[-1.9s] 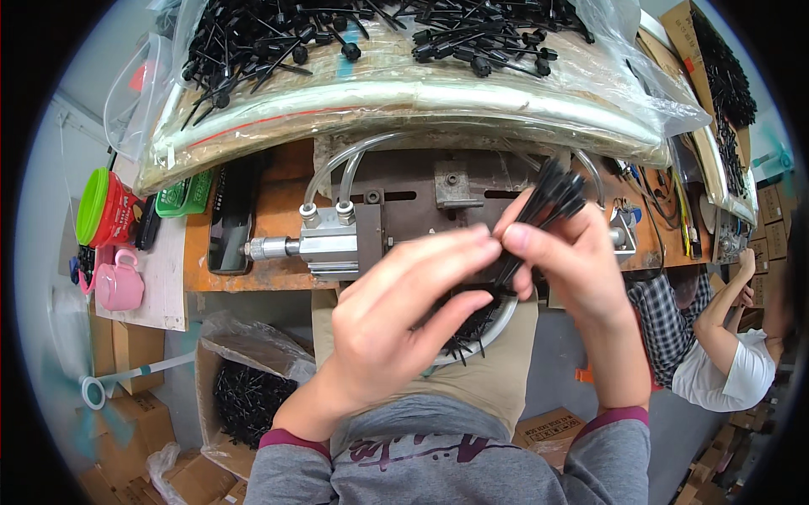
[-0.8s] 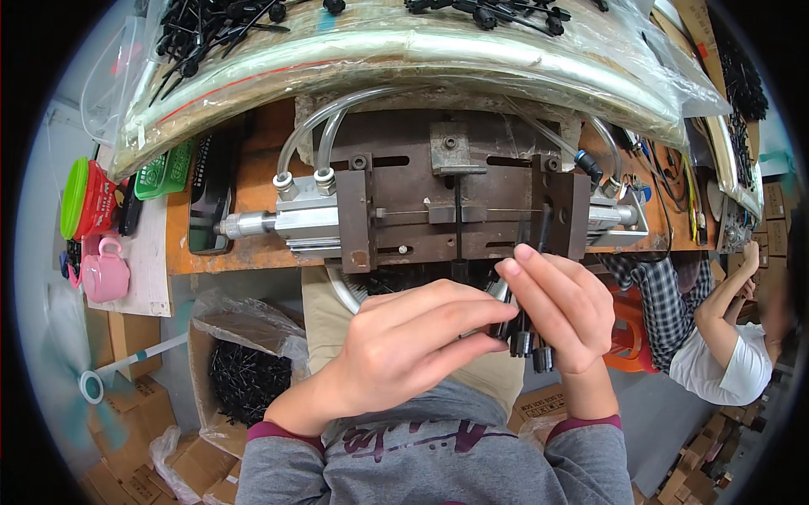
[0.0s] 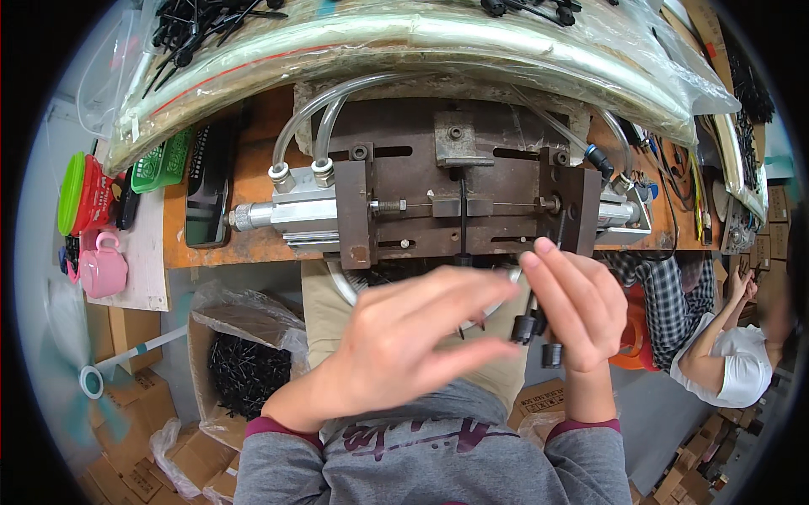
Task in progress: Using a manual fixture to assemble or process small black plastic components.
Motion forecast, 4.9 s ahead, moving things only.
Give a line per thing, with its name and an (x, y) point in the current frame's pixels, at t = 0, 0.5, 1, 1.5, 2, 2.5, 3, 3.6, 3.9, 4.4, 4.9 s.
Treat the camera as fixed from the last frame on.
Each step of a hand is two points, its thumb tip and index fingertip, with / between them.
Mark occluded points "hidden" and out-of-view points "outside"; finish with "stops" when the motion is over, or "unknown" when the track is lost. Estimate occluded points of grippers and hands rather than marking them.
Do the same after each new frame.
bunch of black plastic pins: (546, 309) (576, 302) (529, 324) hidden hidden hidden hidden hidden hidden hidden hidden
black plastic pin: (531, 303) (463, 211) (464, 222) hidden hidden hidden hidden hidden hidden hidden hidden
black plastic pin: hidden (571, 297) (514, 274) (484, 240) (468, 226) (464, 201) hidden hidden hidden hidden hidden
black plastic pin: hidden hidden hidden (584, 283) (581, 280) (551, 248) (461, 203) (465, 218) hidden hidden hidden
black plastic pin: hidden hidden hidden hidden hidden hidden hidden outside (461, 187) (462, 197) (468, 195)
left hand: (494, 334)/(501, 286) (459, 285)/(462, 261) (490, 348)/(508, 307) (450, 301)/(463, 269) (460, 300)/(468, 267) (457, 281)/(462, 251) outside (397, 66)/(400, 10) (447, 294)/(457, 264) (456, 278)/(465, 254) (456, 282)/(463, 260)
right hand: (532, 287)/(534, 254) (544, 257)/(562, 230) (516, 298)/(515, 270) (532, 383)/(584, 214) (532, 331)/(589, 249) (513, 304)/(537, 275) (466, 285)/(470, 273) (516, 154)/(531, 124) outside outside outside

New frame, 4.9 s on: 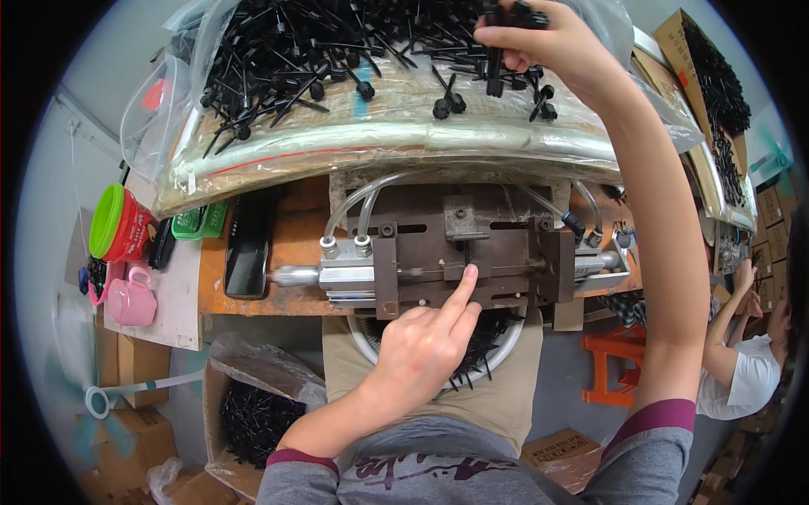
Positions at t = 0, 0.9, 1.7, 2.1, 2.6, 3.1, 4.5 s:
bunch of black plastic pins: (506, 35) (556, 256) (542, 289) (575, 280) (520, 328) (548, 315) (520, 333)
left hand: (462, 332)/(466, 314) (460, 347)/(466, 320) (489, 376)/(510, 356) (462, 338)/(463, 318) (494, 369)/(501, 342) (460, 333)/(467, 310) (487, 366)/(487, 339)
right hand: (494, 53)/(487, 39) (551, 239)/(549, 228) (530, 287)/(527, 276) (550, 275)/(562, 256) (512, 333)/(512, 309) (528, 318)/(534, 293) (510, 332)/(514, 303)

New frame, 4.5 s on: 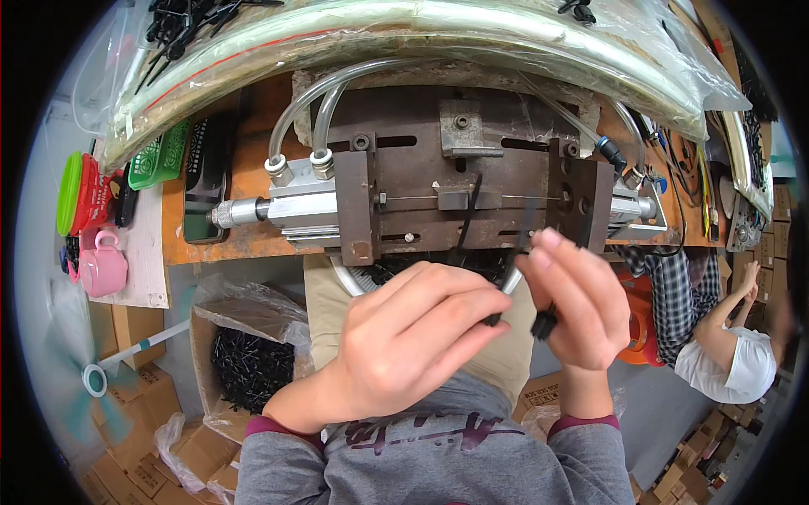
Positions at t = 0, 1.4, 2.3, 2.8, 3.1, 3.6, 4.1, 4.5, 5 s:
black plastic pin: hidden outside (465, 189) (467, 189) (475, 228) hidden hidden hidden hidden
bunch of black plastic pins: hidden hidden outside outside outside outside (621, 143) (619, 240) (589, 275)
black plastic pin: hidden hidden hidden hidden hidden hidden (475, 205) (468, 198) (478, 240)
black plastic pin: hidden hidden hidden hidden hidden outside (597, 92) (583, 209) (523, 324)
left hand: (492, 328)/(496, 296) (451, 31)/outside (463, 274)/(467, 252) (462, 273)/(465, 251) (485, 333)/(492, 290) (526, 92)/outside (470, 309)/(480, 269) (460, 276)/(467, 250) (485, 379)/(502, 339)
right hand: (524, 285)/(535, 250) (464, 273)/(471, 252) outside outside outside outside (654, 117)/(631, 96) (630, 218)/(613, 193) (593, 262)/(586, 240)

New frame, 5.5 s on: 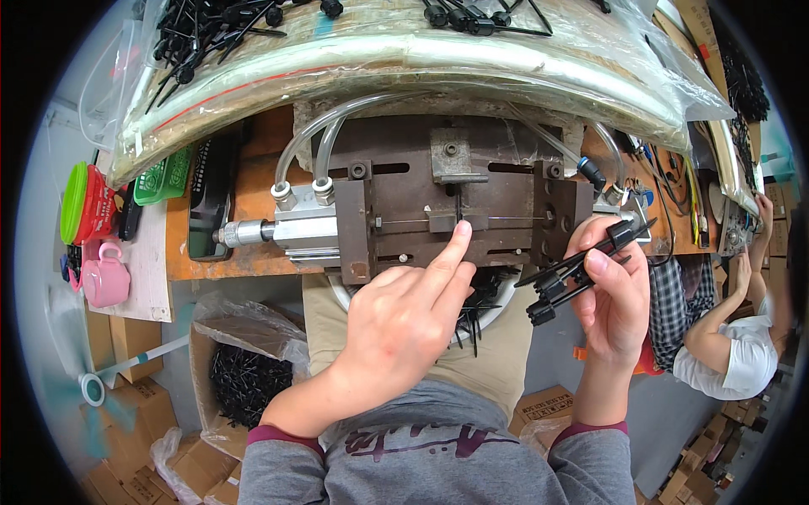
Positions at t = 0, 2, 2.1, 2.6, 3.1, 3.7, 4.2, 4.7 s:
black plastic pin: hidden (459, 218) (459, 218) (456, 250) hidden hidden hidden hidden
black plastic pin: hidden hidden hidden (488, 254) (461, 217) hidden hidden hidden
black plastic pin: hidden hidden hidden (577, 263) (567, 279) (451, 215) (463, 211) (466, 225)
bunch of black plastic pins: hidden hidden hidden hidden hidden hidden (497, 16) (559, 11)
left hand: (455, 295)/(460, 271) (452, 297)/(462, 269) (452, 296)/(463, 266) (474, 334)/(483, 304) (453, 294)/(455, 271) (459, 303)/(458, 280) (460, 289)/(457, 272) (469, 310)/(465, 287)
right hand: (589, 253)/(582, 234) (558, 272)/(569, 259) (562, 270)/(566, 260) (562, 261)/(546, 240) (553, 280)/(548, 274) (436, 3)/outside (515, 25)/(520, 15) (547, 22)/(556, 12)

